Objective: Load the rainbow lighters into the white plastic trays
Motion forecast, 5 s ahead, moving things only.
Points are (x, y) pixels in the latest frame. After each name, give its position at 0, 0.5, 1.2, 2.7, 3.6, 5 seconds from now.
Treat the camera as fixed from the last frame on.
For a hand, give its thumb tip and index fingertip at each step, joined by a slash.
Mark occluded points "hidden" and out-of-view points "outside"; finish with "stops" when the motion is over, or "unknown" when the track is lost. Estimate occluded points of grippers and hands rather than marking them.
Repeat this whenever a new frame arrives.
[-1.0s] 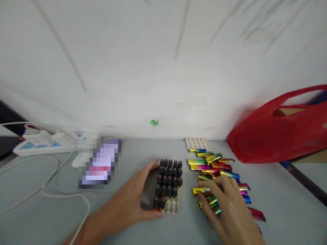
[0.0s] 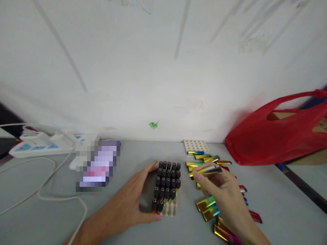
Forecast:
gold and silver rainbow lighter: (206, 171) (200, 169) (197, 179) (178, 195) stops
right hand: (193, 170)/(194, 174) (201, 153)/(204, 179) (197, 165)/(202, 193) (176, 192)/(178, 197) (188, 174)/(179, 168) (197, 160)/(192, 168)

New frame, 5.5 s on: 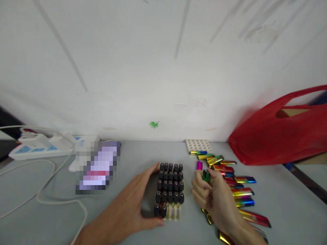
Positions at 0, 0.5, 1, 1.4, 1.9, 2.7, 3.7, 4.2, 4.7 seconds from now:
green rainbow lighter: (206, 177) (199, 175) (190, 212) (174, 218) (172, 211) stops
right hand: (201, 167)/(206, 190) (202, 165)/(190, 169) (187, 226)/(184, 208) (168, 234)/(165, 221) (169, 223)/(167, 203) (188, 173)/(187, 172) unknown

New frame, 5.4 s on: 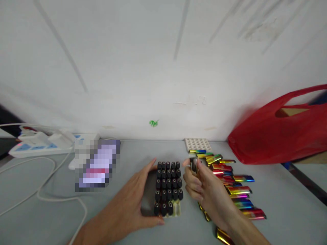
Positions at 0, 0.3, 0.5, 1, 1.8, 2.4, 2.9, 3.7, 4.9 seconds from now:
gold and silver rainbow lighter: (194, 167) (196, 171) (200, 171) (201, 177) (189, 203) (188, 210) (187, 209) (184, 207) (184, 207)
right hand: (196, 157)/(185, 169) (198, 160)/(195, 183) (201, 160)/(196, 183) (198, 168)/(206, 191) (186, 186)/(181, 198) (195, 221)/(186, 218) (195, 224)/(184, 221) (204, 161)/(203, 159) (208, 163)/(217, 154)

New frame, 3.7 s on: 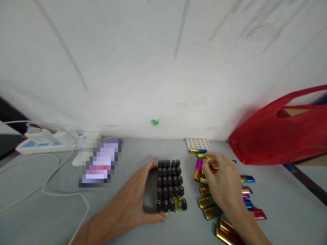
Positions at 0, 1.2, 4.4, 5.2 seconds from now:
magenta and gold rainbow lighter: (229, 238) (229, 238) (220, 195) (196, 162)
right hand: (205, 160)/(204, 158) (208, 162)/(218, 154) (221, 201)/(217, 190) (199, 150)/(188, 165)

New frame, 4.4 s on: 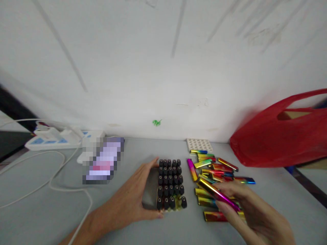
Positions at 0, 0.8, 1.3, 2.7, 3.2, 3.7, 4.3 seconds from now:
magenta and gold rainbow lighter: (219, 194) (195, 161) (199, 169) (179, 204) (176, 201) stops
right hand: (219, 200)/(216, 189) (199, 149)/(189, 164) (196, 155)/(201, 179) (167, 225)/(169, 203) (172, 208)/(172, 195) (176, 208)/(178, 200) (180, 205)/(175, 199)

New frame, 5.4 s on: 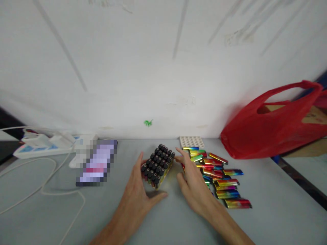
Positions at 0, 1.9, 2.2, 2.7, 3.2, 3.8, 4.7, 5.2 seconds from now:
white plastic tray of lighters: (159, 168) (163, 140) stops
empty white plastic tray: (192, 142) (192, 143) (193, 143) (200, 143) (204, 144) (205, 145) (167, 184) (165, 179)
left hand: (162, 189)/(142, 153) (158, 172)/(158, 173) (158, 175)/(157, 179) (158, 176)/(158, 181) (158, 176)/(159, 178) (159, 176)/(161, 174) (166, 174)/(159, 163) (163, 171)/(161, 172)
right hand: (181, 175)/(176, 149) (193, 141)/(204, 143) (196, 142)/(203, 146) (203, 145)/(206, 141) (207, 146)/(209, 140) (207, 146)/(207, 140) (182, 153)/(182, 149) (182, 158)/(184, 161)

